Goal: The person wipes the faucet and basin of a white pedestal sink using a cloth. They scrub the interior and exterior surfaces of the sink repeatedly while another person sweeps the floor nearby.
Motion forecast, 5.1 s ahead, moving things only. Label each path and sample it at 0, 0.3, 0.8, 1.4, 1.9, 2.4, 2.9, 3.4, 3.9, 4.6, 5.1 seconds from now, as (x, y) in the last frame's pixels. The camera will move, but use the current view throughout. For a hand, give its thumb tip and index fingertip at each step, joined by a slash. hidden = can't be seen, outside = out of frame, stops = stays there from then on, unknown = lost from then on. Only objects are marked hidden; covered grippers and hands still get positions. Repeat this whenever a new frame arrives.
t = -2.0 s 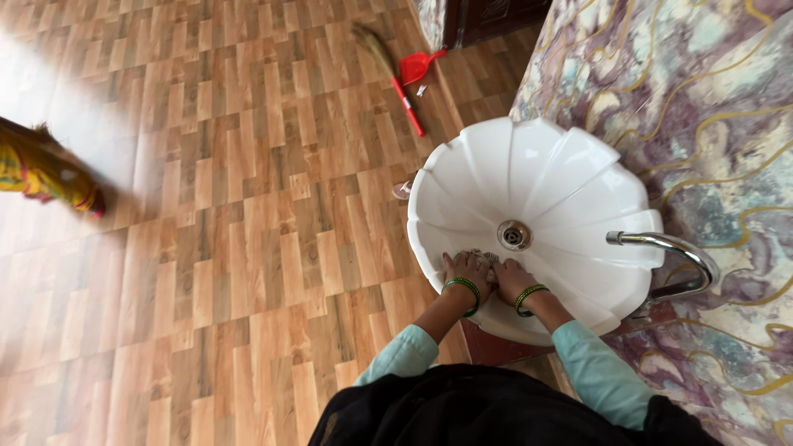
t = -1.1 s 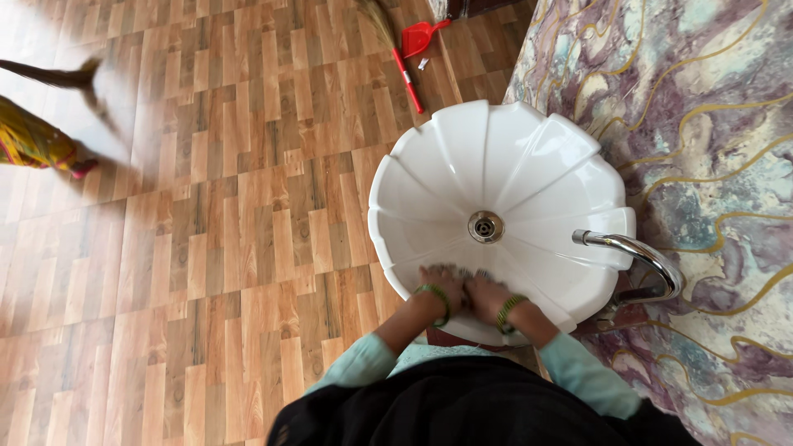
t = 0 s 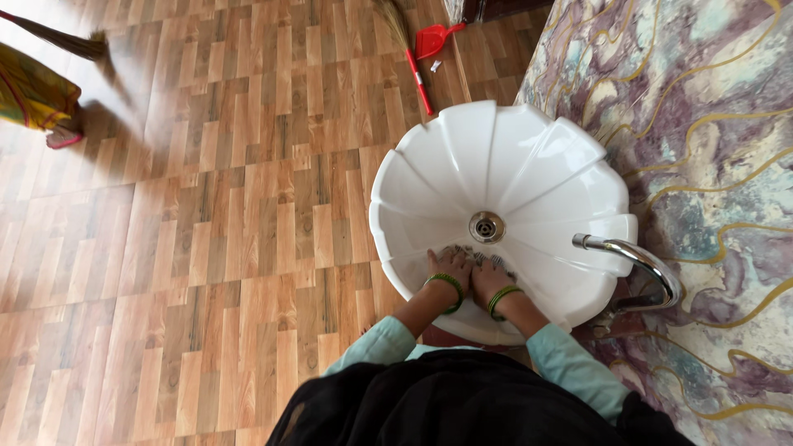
grey striped cloth: (471, 263) (461, 278) (469, 252) (468, 245) (457, 240) (432, 191) (475, 220) (478, 210) (469, 150) (507, 126) (521, 185)
left hand: (469, 281)/(471, 259) (452, 255)/(448, 235) (426, 234)/(420, 221) (426, 224)/(423, 207) (428, 229)/(428, 199) (421, 226)/(422, 191) (424, 226)/(423, 197) (431, 199)/(433, 166) (427, 186)/(442, 147) (434, 181)/(445, 161) (432, 182)/(440, 163)
right hand: (476, 291)/(477, 275) (463, 311)/(449, 265) (468, 275)/(464, 246) (452, 262)/(464, 237) (439, 256)/(445, 231) (415, 218)/(418, 201) (458, 237)/(469, 211) (465, 233)/(475, 204) (451, 176)/(466, 149) (489, 146)/(504, 118) (506, 203)/(522, 174)

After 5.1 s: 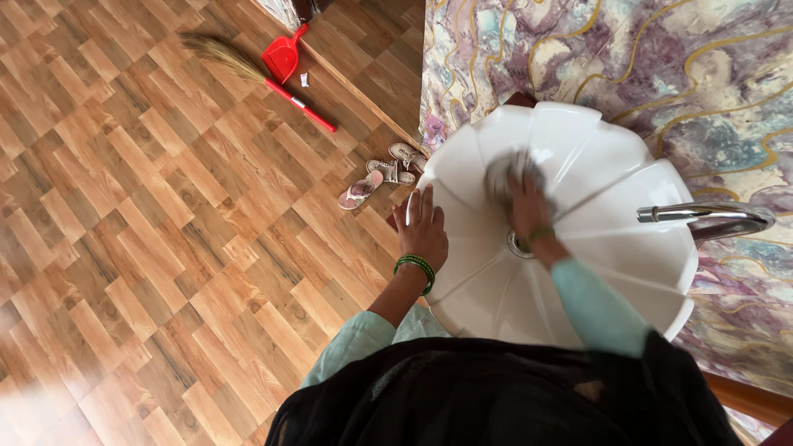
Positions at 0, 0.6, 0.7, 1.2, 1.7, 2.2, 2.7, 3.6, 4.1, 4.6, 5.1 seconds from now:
grey striped cloth: (515, 181) (527, 195) (549, 175) (533, 215) (564, 187) (615, 179) (576, 216) (530, 247) (523, 225) (507, 233) (512, 263)
left hand: (441, 234)/(435, 210) (441, 232)/(434, 210) (441, 235)/(434, 212) (438, 361)/(451, 329) (441, 377)/(459, 368) (431, 361)/(445, 348) (430, 344)/(443, 335) (522, 258)/(530, 235) (527, 247)/(516, 217) (533, 264)/(515, 226) (539, 298)/(515, 263)
right hand: (511, 204)/(510, 170) (520, 220)/(514, 194) (540, 191)/(536, 163) (520, 232)/(526, 207) (544, 195)/(557, 168) (593, 196)/(610, 165) (559, 240)/(562, 204) (536, 271)/(533, 243) (530, 247)/(523, 227) (521, 240)/(517, 222) (538, 283)/(520, 262)

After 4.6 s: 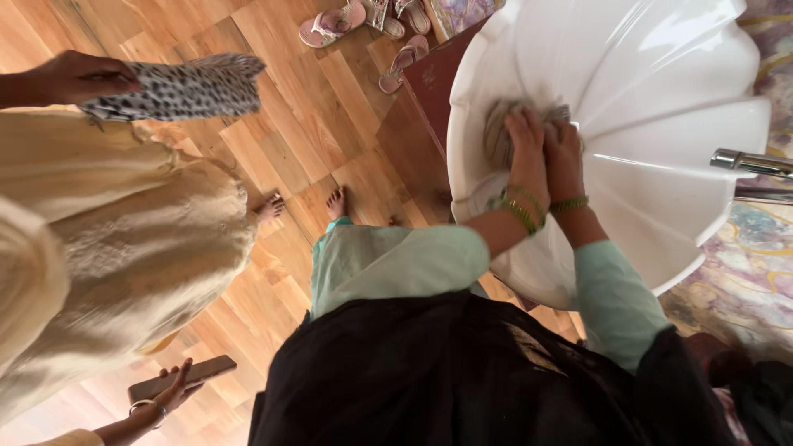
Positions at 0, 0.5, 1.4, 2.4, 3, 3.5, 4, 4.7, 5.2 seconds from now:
grey striped cloth: (520, 130) (514, 169) (512, 125) (512, 181) (516, 183) (512, 159) (508, 203) (509, 185) (482, 188)
left hand: (535, 173)/(532, 124) (527, 212)/(515, 168) (519, 161)/(510, 120) (522, 211)/(508, 184) (528, 215)/(519, 198) (503, 180)/(501, 159) (503, 228)/(505, 203) (496, 205)/(497, 185) (462, 197)/(473, 184)
right hand: (534, 144)/(538, 121) (534, 197)/(526, 171) (530, 159)/(522, 130) (534, 213)/(522, 182) (542, 219)/(534, 188) (525, 186)/(520, 161) (529, 233)/(521, 204) (515, 215)/(513, 187) (477, 220)/(487, 194)

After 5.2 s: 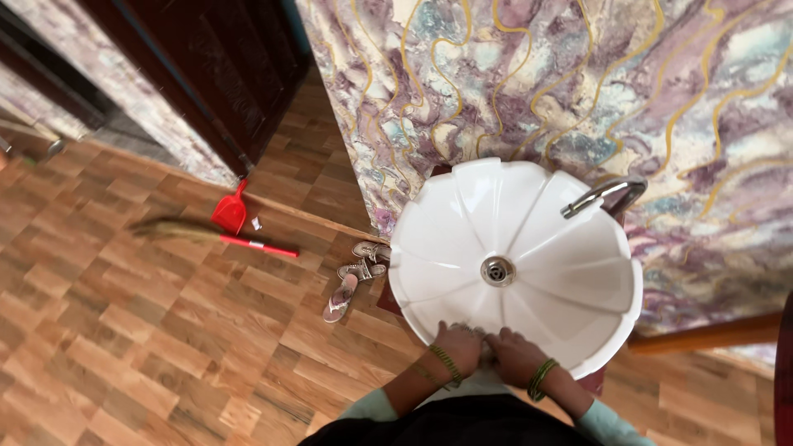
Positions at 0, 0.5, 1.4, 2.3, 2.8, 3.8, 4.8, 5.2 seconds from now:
grey striped cloth: (481, 339) (479, 334) (470, 342) (472, 310) (445, 333) (461, 288) (456, 323) (469, 297)
left hand: (472, 355)/(475, 341) (473, 345)/(476, 336) (460, 359)/(470, 339) (465, 326)/(468, 317) (428, 348)/(438, 338) (457, 296)/(462, 288) (446, 340)/(451, 328) (460, 317)/(466, 302)
right hand: (494, 364)/(487, 341) (495, 352)/(489, 323) (484, 365)/(481, 343) (471, 334)/(480, 322) (449, 361)/(451, 338) (462, 311)/(468, 300) (461, 349)/(461, 322) (470, 325)/(475, 302)

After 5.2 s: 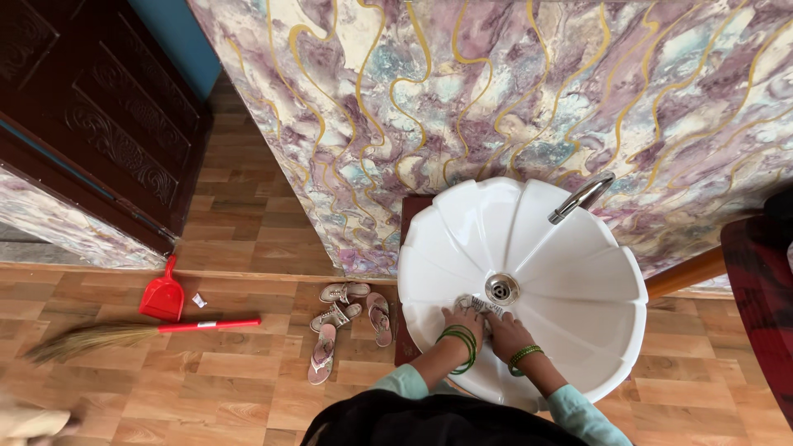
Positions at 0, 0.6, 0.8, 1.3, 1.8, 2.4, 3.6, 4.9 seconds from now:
grey striped cloth: (480, 311) (467, 289) (494, 266) (481, 272) (489, 286) (477, 297) (515, 298) (501, 318)
left hand: (478, 335)/(477, 316) (469, 323)/(468, 296) (474, 323)/(465, 305) (473, 322)/(462, 311) (471, 325)/(460, 306) (463, 329)/(453, 314) (457, 328)/(446, 317) (434, 330)/(437, 316)
right hand: (489, 338)/(486, 314) (474, 319)/(468, 303) (499, 278)/(484, 264) (496, 289)/(482, 271) (500, 305)/(485, 284) (492, 322)/(478, 298) (505, 315)/(505, 286) (480, 327)/(478, 314)

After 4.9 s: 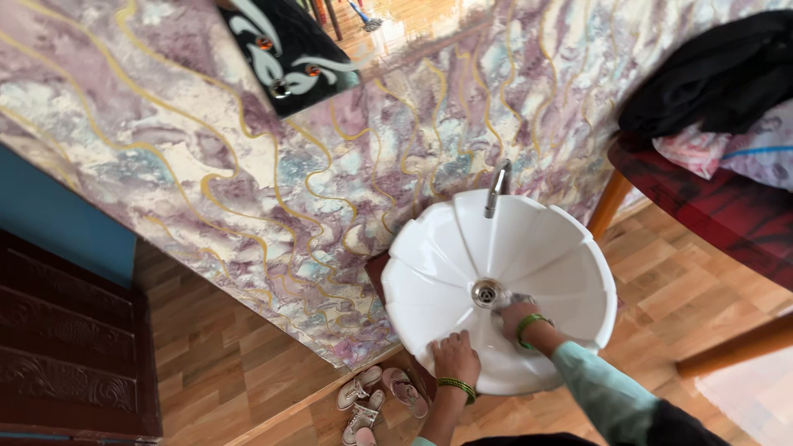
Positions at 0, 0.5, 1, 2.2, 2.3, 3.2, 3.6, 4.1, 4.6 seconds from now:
grey striped cloth: (514, 308) (543, 313) (551, 311) (511, 342) (507, 324) (503, 337) (505, 334) (520, 358) (482, 310)
left hand: (469, 350)/(464, 336) (468, 344)/(461, 337) (461, 345)/(455, 336) (491, 352)/(480, 325) (488, 354)/(481, 329) (488, 362)/(489, 336) (492, 357)/(493, 338) (495, 351)/(491, 339) (492, 348)/(482, 333)
right hand: (502, 326)/(495, 317) (526, 323)/(527, 314) (541, 325)/(542, 318) (490, 359)/(488, 344) (485, 334)/(488, 315) (490, 355)/(488, 340) (494, 355)/(487, 334) (503, 381)/(495, 365) (478, 337)/(473, 312)

